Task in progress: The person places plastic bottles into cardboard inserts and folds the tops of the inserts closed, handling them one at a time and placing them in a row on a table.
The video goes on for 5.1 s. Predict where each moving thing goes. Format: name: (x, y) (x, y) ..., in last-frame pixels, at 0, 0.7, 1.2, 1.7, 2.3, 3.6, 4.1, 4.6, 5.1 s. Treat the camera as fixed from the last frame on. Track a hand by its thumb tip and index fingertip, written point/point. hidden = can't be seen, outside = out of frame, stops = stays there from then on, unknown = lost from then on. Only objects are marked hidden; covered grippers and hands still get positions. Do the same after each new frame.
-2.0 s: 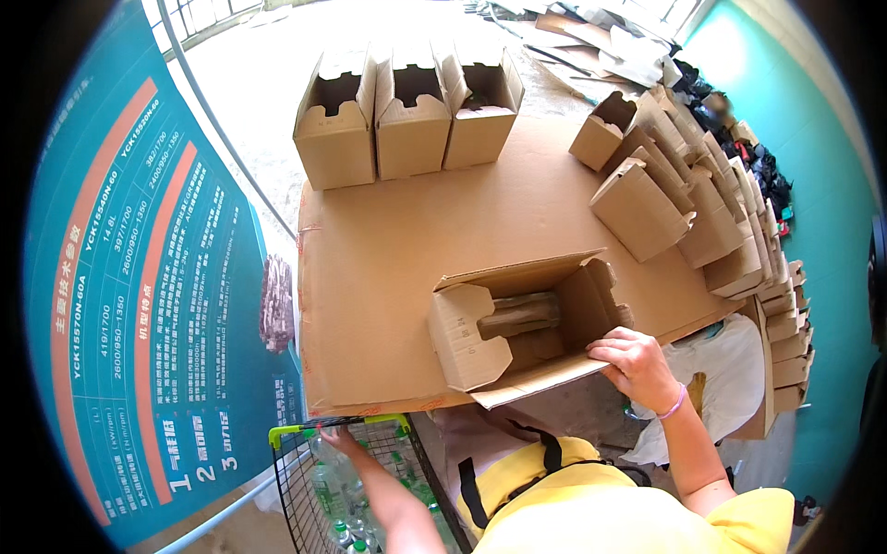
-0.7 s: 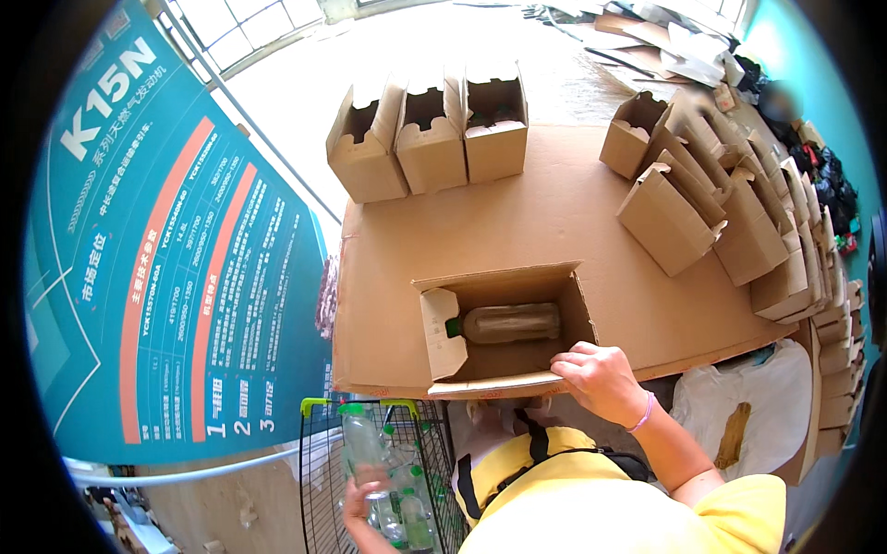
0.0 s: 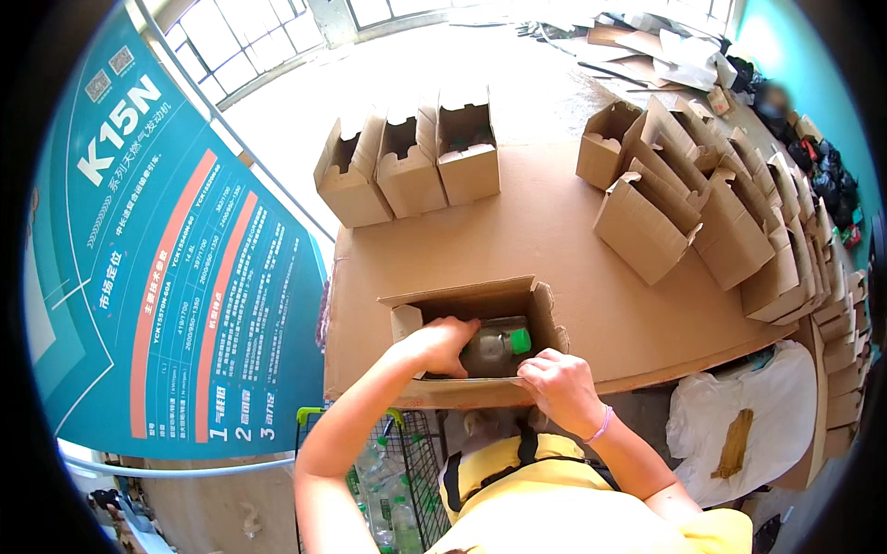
large brown cardboard box: (474, 339) (464, 341) (466, 344) (482, 336) (527, 286) (530, 138) (532, 145) stops
small brown cardboard box: (646, 226) (646, 226) (646, 226) (646, 226) (646, 226) (646, 226) (608, 245) (467, 364) (475, 357)
left hand: (464, 374)/(473, 328) (425, 388)/(411, 358) (437, 358)/(427, 311) (467, 413)/(464, 356) (552, 367)/(537, 321) (546, 180)/(529, 151) (358, 378)/(353, 371) (391, 487)/(369, 487) (395, 492)/(373, 481)
right hand: (525, 379)/(528, 379) (531, 367)/(536, 339) (536, 343)/(550, 311) (549, 286)/(538, 282) (568, 238)/(563, 232) (663, 263)/(675, 222) (623, 281)/(628, 268) (521, 387)/(516, 378) (534, 377)/(530, 375)

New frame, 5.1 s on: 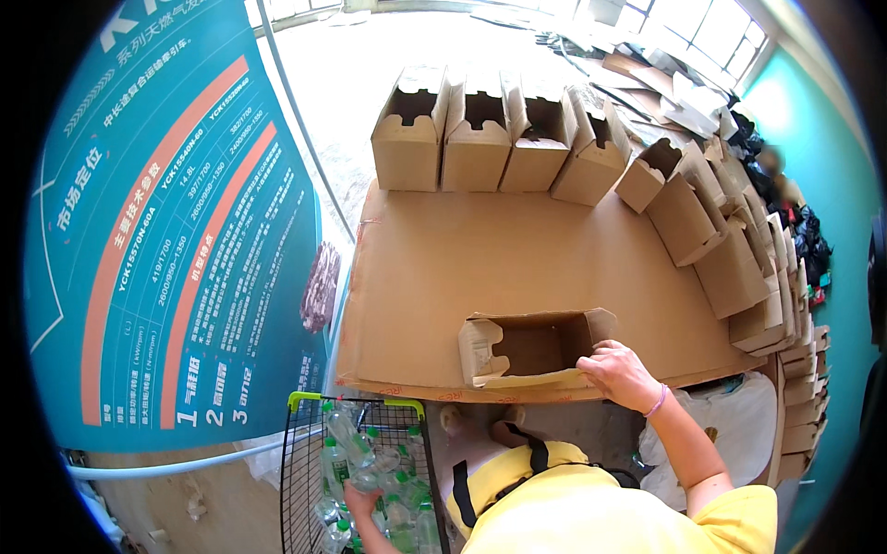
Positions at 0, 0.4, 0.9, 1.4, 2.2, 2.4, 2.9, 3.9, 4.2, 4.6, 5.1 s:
small brown cardboard box: (538, 350) (536, 352) (510, 352) (521, 351) (522, 355) (520, 359) (516, 352) (409, 200) (398, 200) (401, 193) (401, 193)
small brown cardboard box: (685, 217) (685, 217) (685, 217) (685, 217) (685, 217) (685, 217) (685, 217) (685, 217) (685, 217) (685, 217) (641, 265)
clear plastic bottle with green cap: (337, 471) (365, 389) (545, 347) (515, 361) (515, 361) (515, 361) hidden hidden hidden hidden hidden
left hand: (382, 490)/(356, 477) (375, 441)/(305, 351) (529, 365)/(536, 325) (482, 384)/(458, 350) (499, 410)/(495, 396) (494, 408)/(501, 385) (495, 393)/(503, 330) (375, 223)/(388, 174) (364, 229)/(373, 178) (384, 316)/(372, 270) (331, 457)/(314, 448)
right hand: (591, 374)/(591, 371) (586, 378)/(580, 373) (564, 384)/(559, 380) (578, 371)/(587, 337) (565, 376)/(568, 339) (559, 381)/(560, 345) (567, 349)/(563, 333) (435, 200)/(441, 202) (503, 236)/(506, 227) (694, 240)/(709, 222) (663, 308)/(666, 305)

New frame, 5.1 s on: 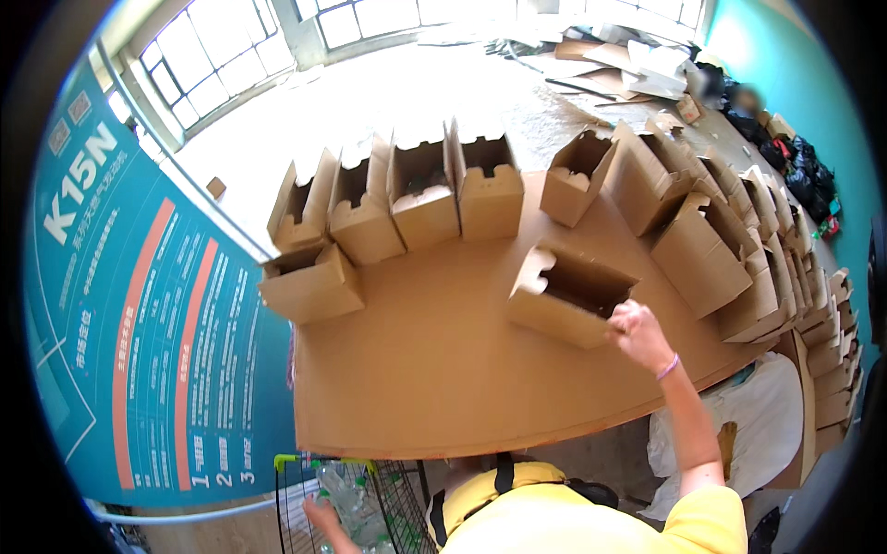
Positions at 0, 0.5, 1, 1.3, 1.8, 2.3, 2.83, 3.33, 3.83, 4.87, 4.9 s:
small brown cardboard box: (570, 295) (452, 399) (452, 405) (455, 401) (454, 413) (457, 409) (456, 403) (450, 403) (463, 394) (326, 318) (327, 319)
clear plastic bottle with green cap: hidden (399, 553) (398, 553) (301, 489) (479, 402) (472, 397) (460, 400) hidden hidden hidden hidden
left hand: (327, 500)/(313, 493) outside outside (314, 507)/(305, 483) (462, 434)/(456, 385) (448, 428)/(460, 379) (445, 417)/(450, 374) (421, 396)/(398, 357) (434, 424)/(448, 376) (301, 351)/(302, 307) (301, 352)/(301, 307)
right hand: (610, 337)/(613, 332) (514, 425)/(517, 426) (518, 431)/(517, 427) (514, 429)/(517, 426) (517, 431)/(522, 434) (513, 429)/(515, 429) (508, 423)/(504, 410) (502, 404)/(518, 370) (502, 395)/(525, 369) (426, 324)/(437, 305) (459, 317)/(470, 298)

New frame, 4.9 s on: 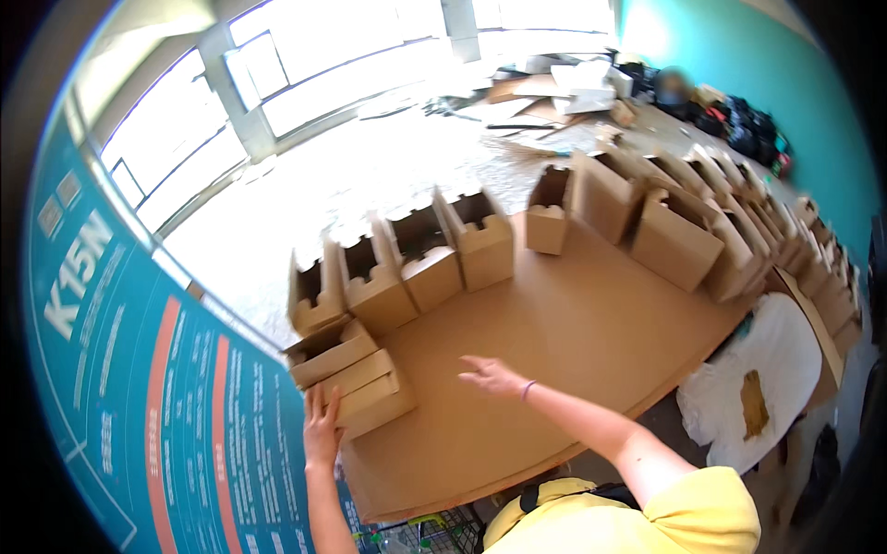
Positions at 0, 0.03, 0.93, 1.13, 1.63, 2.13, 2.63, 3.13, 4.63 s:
large brown cardboard box: (676, 240) (676, 240) (673, 249) (636, 285) (516, 423) (508, 412) (512, 421) (505, 427) (490, 418)
clear plastic bottle with green cap: hidden hidden hidden hidden hidden hidden hidden outside (498, 409)
left hand: (342, 432)/(336, 388) (341, 433)/(336, 389) (381, 543)/(367, 541) outside outside outside outside outside (427, 442)/(416, 414)
right hand: (458, 375)/(461, 358) (486, 362)/(488, 345) (686, 283)/(690, 275) (663, 320)/(662, 313) (585, 436)/(562, 437) (577, 428)/(575, 418) (579, 432)/(575, 427) (576, 438)/(576, 433) (561, 428)/(567, 424)

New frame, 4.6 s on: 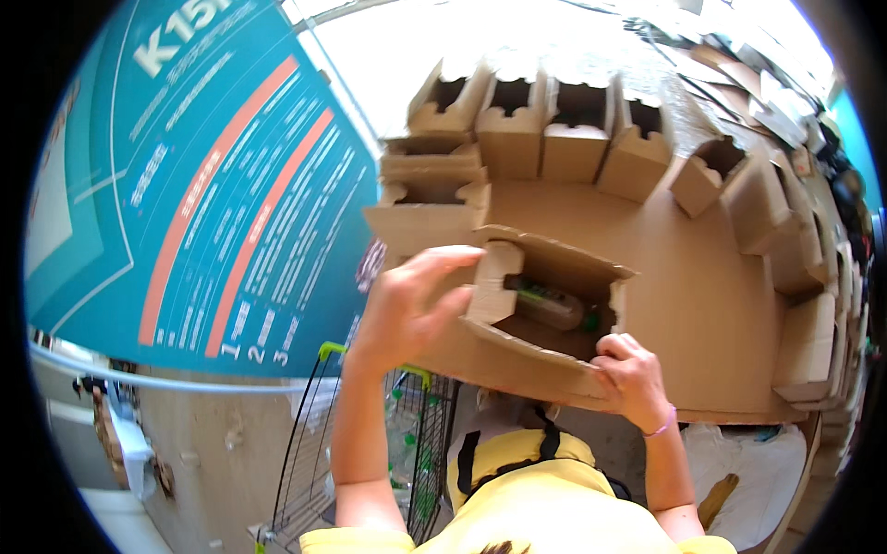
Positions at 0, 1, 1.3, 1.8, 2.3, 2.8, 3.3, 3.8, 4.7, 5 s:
large brown cardboard box: (541, 313) (549, 299) (547, 300) (552, 302) (560, 311) (552, 301) (550, 310) (558, 302) (553, 190) (550, 182)
clear plastic bottle with green cap: hidden (366, 419) (345, 409) (446, 262) (564, 319) (548, 292) hidden hidden hidden hidden
left hand: (468, 295)/(476, 259) (380, 431)/(354, 422) (342, 406)/(332, 402) (475, 323)/(462, 223) (537, 343)/(557, 317) (496, 310)/(484, 267) (503, 340)/(530, 267) (497, 328)/(540, 255) (504, 220)/(534, 160) (503, 215)/(527, 155)
right hand: (596, 370)/(603, 371) (604, 365)/(612, 362) (602, 371)/(610, 367) (599, 365)/(605, 364) (586, 368)/(594, 371) (590, 348)/(608, 315) (602, 343)/(619, 329) (618, 323)/(617, 310) (603, 203)/(595, 208) (604, 193)/(598, 198)

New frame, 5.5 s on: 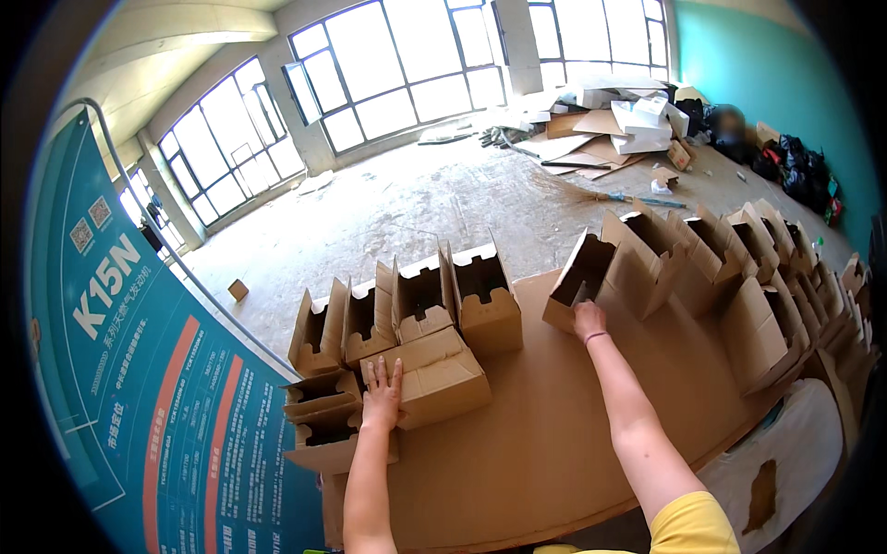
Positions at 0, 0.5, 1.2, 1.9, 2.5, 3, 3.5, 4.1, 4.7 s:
narrow brown cardboard box: (579, 283) (558, 445) (479, 518) (485, 520) (500, 531) (485, 520) (485, 514) (493, 506) (486, 508)
clear plastic bottle with green cap: hidden hidden hidden hidden outside outside (353, 524) (476, 508) (485, 502)
left hand: (401, 416)/(397, 359) (403, 407)/(399, 359) outside/(312, 553) outside outside outside outside (451, 513)/(449, 498) (442, 510)/(445, 498)
right hand: (574, 319)/(576, 313) (613, 468)/(601, 467) (560, 534)/(521, 510) (551, 546)/(530, 513) (569, 528)/(573, 514) (550, 529)/(556, 514) (539, 531)/(544, 518) (536, 528)/(538, 526) (527, 528)/(534, 525)

